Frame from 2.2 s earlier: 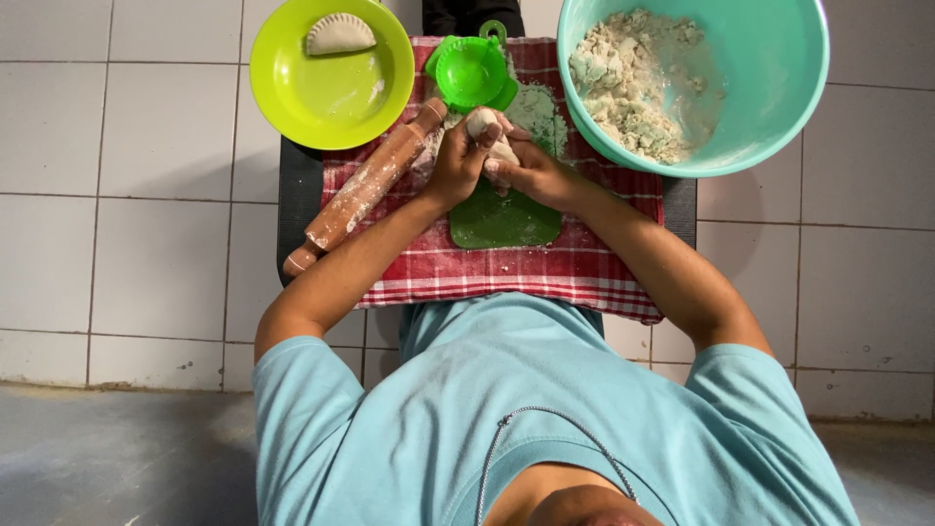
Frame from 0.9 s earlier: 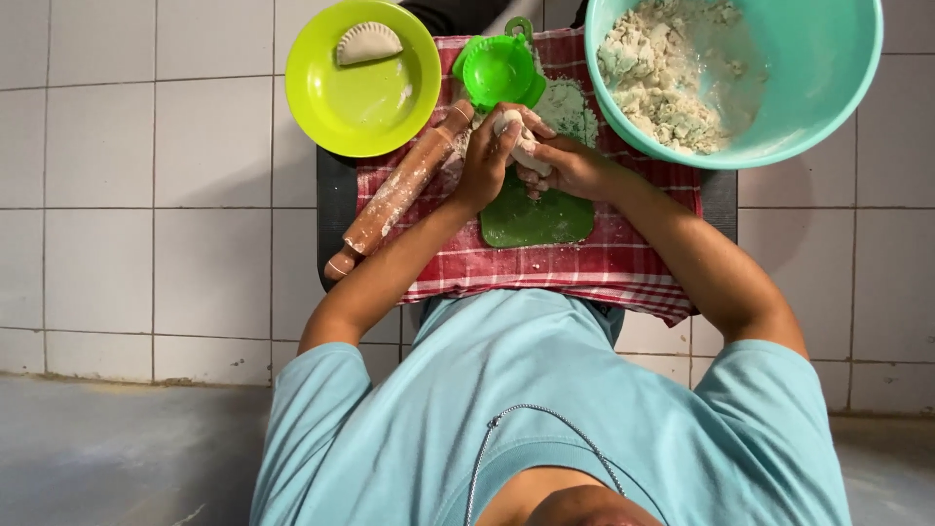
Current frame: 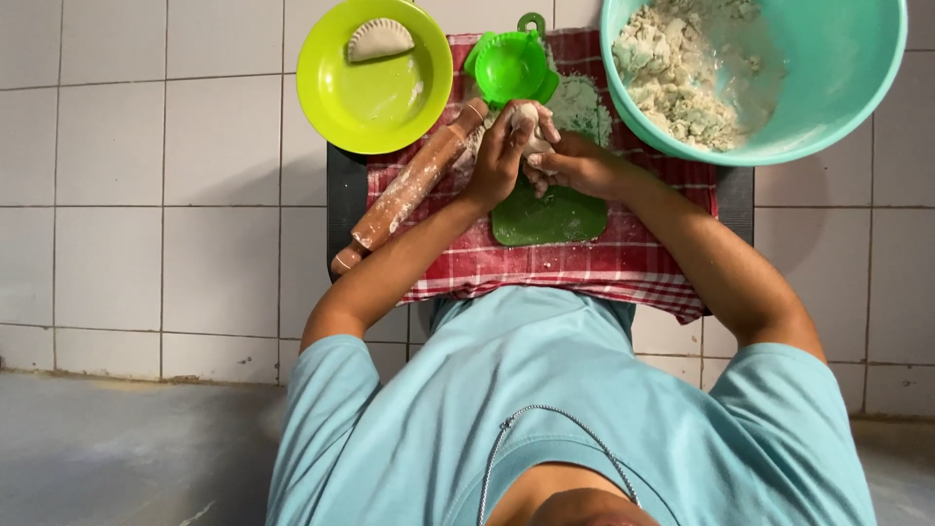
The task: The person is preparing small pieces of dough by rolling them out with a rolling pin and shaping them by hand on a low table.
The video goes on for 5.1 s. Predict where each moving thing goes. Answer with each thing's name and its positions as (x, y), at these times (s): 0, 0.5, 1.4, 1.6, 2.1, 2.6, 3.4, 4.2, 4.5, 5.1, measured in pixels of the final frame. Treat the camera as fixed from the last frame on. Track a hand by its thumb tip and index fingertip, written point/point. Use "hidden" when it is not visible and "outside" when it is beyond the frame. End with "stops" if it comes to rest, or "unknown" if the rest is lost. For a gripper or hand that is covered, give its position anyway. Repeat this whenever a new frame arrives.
small piece of dough: (530, 129) (530, 128) (513, 129) (506, 125) (501, 134) (546, 126) (551, 133) (528, 123) stops
left hand: (528, 120)/(550, 114) (533, 118)/(548, 111) (488, 90)/(512, 89) (476, 81)/(504, 85) (454, 81)/(486, 83) (559, 134)/(568, 95) (546, 131)/(550, 102) (513, 110)/(530, 96) (518, 109)/(530, 94) (538, 124)/(537, 100)
right hand: (535, 157)/(525, 157) (536, 142)/(521, 148) (526, 156)/(513, 162) (527, 159)/(513, 160) (536, 149)/(505, 166) (575, 93)/(526, 109) (567, 128)/(538, 125) (535, 158)/(518, 140) (538, 163)/(518, 151) (533, 145)/(520, 153)

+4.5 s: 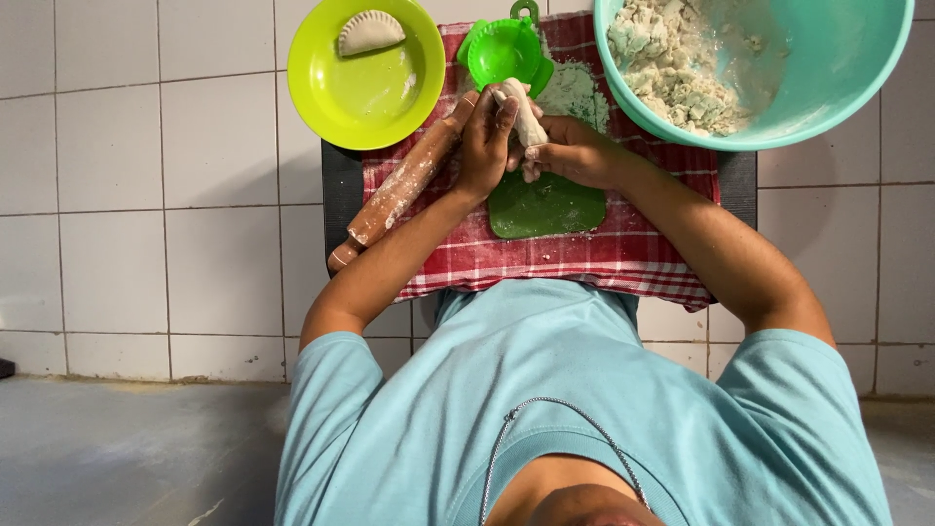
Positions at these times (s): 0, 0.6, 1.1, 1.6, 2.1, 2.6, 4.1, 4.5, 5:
small piece of dough: (524, 117) (523, 114) (515, 125) (504, 126) (496, 135) (494, 141) (524, 139) stops
left hand: (512, 103)/(524, 87) (532, 117)/(531, 93) (510, 103)/(525, 93) (479, 89)/(500, 93) (460, 82)/(487, 95) (448, 82)/(477, 81) (536, 140)/(544, 115) (522, 128)/(541, 108) (524, 121)/(544, 116)
right hand: (536, 157)/(515, 146) (530, 139)/(518, 148) (522, 160)/(515, 166) (523, 157)/(512, 154) (519, 169)/(507, 164) (526, 181)/(505, 170) (535, 163)/(517, 148) (535, 151)/(517, 155) (539, 149)/(520, 150)

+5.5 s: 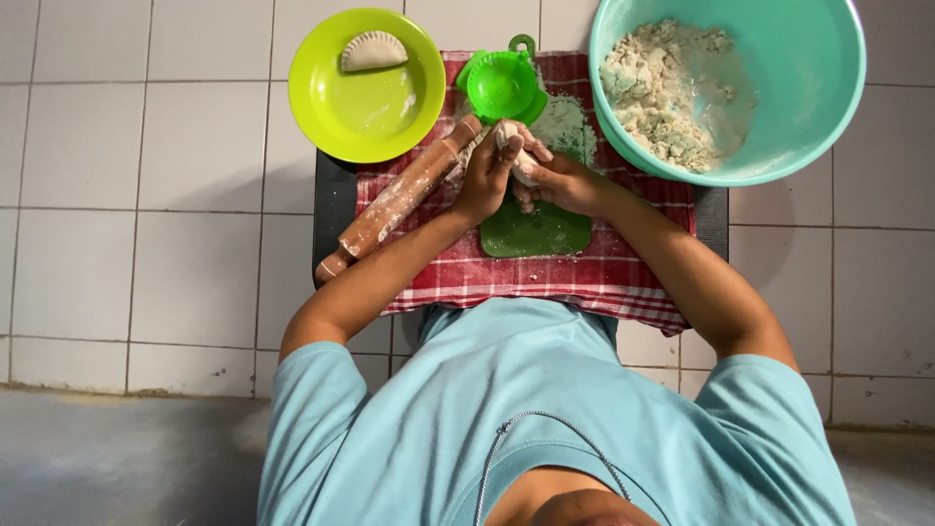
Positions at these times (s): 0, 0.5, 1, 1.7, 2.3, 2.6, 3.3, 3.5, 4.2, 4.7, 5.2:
small piece of dough: (516, 149) (516, 151) (514, 152) (510, 157) (493, 142) (476, 123) (510, 135) (516, 136) (511, 141) (518, 140) (518, 137)
left hand: (523, 141)/(536, 139) (520, 140)/(534, 141) (518, 139)/(533, 143) (499, 124)/(516, 123) (493, 123)/(484, 95) (491, 110)/(495, 92) (530, 139)/(538, 130) (535, 141)/(543, 132) (533, 149)/(537, 137) (540, 147)/(544, 137) (538, 144)/(544, 134)
right hand: (525, 167)/(511, 172) (524, 170)/(511, 178) (522, 172)/(513, 180) (519, 186)/(513, 183) (532, 165)/(507, 148) (534, 177)/(528, 143) (576, 205)/(601, 214) (579, 213)/(603, 220) (683, 350)/(701, 350) (740, 380)/(761, 375) (654, 317)/(681, 302)

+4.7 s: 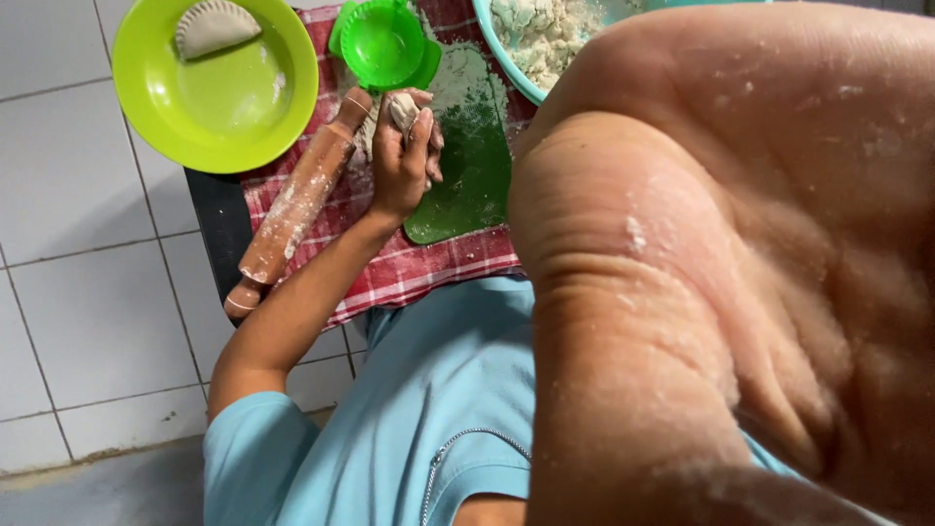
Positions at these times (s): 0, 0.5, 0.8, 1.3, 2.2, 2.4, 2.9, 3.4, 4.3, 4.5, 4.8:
small piece of dough: (403, 113) (402, 108) (411, 111) (418, 142) (445, 123) (449, 113) (435, 104) (456, 102) (458, 105) (457, 115) (457, 119)
left hand: (429, 115)/(431, 102) (426, 112)/(430, 100) (434, 113)/(439, 99) (405, 125)/(434, 122) (454, 123)/(428, 80) (461, 116)/(451, 78) (435, 106)/(402, 54) (468, 108)/(467, 65) (473, 116)/(445, 55) (471, 117)/(470, 84) (460, 118)/(467, 91)
right hand: (671, 317)/(690, 308) (559, 278)/(582, 257) (429, 209)/(449, 181) (414, 160)/(422, 114) (443, 141)/(438, 122) (456, 123)/(457, 106) (457, 124)/(445, 117) (487, 90)/(461, 88) (466, 116)/(447, 80) (466, 128)/(452, 98) (461, 150)/(447, 124)

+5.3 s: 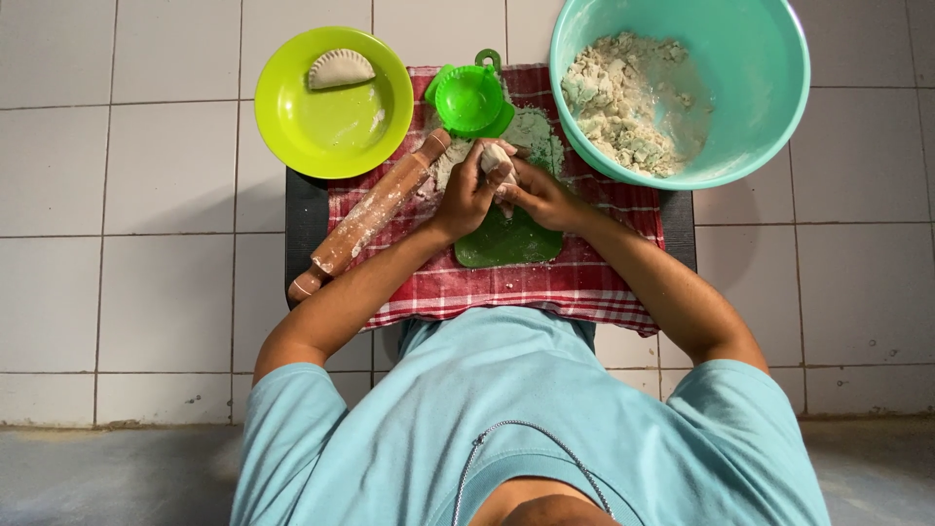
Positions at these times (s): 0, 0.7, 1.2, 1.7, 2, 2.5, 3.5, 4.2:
small piece of dough: (495, 162) (494, 167) (494, 170) (492, 170) (486, 173) (478, 171) stops
left hand: (511, 165)/(515, 149) (499, 157)/(507, 154) (496, 153)/(507, 153) (493, 155)/(504, 153) (504, 174)/(505, 158) (491, 167)/(494, 149) (492, 172)/(496, 153) (485, 166)/(493, 151)

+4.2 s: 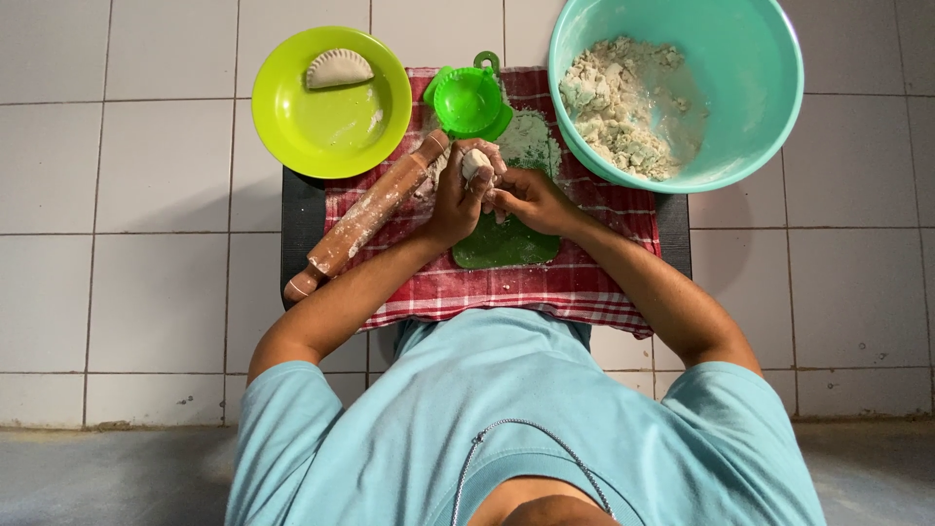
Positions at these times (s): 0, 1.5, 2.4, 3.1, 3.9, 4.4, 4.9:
small piece of dough: (476, 167) (466, 161) (495, 157) (482, 163) (482, 152) (480, 156) (472, 169)
left hand: (485, 165)/(493, 150) (500, 165)/(485, 138) (509, 162)/(508, 132) (473, 140)/(495, 138) (505, 158)/(495, 124) (498, 146)/(499, 134) (456, 132)/(473, 130)
right hand: (491, 191)/(484, 200) (463, 206)/(469, 206) (497, 176)/(490, 179) (490, 196)/(481, 198) (494, 177)/(492, 195) (493, 189)/(497, 207) (487, 200)/(488, 213)

